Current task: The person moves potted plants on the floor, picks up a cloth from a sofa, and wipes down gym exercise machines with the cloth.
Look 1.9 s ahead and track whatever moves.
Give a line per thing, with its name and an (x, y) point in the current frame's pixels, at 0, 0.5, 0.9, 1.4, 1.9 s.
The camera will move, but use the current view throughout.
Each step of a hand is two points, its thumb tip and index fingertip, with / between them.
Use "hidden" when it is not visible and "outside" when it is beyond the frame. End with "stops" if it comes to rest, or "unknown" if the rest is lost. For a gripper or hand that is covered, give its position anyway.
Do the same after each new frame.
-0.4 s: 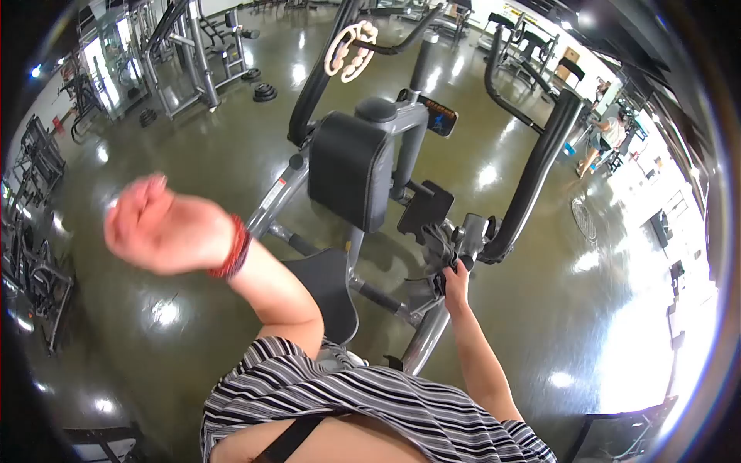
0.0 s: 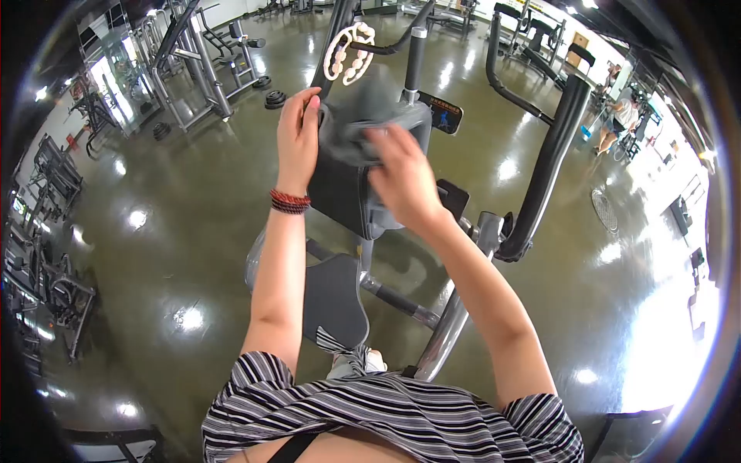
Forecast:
gray cleaning cloth: (365, 125) (359, 182) (368, 188) (368, 189) (367, 159)
left hand: (316, 103)/(318, 94) (330, 112)/(338, 110) (340, 124)/(338, 118) (349, 122)/(351, 110) (373, 84)/(370, 102)
right hand: (380, 168)/(374, 134) (324, 152)/(330, 126) (333, 159)/(335, 137) (350, 153)/(355, 129) (367, 107)/(370, 95)

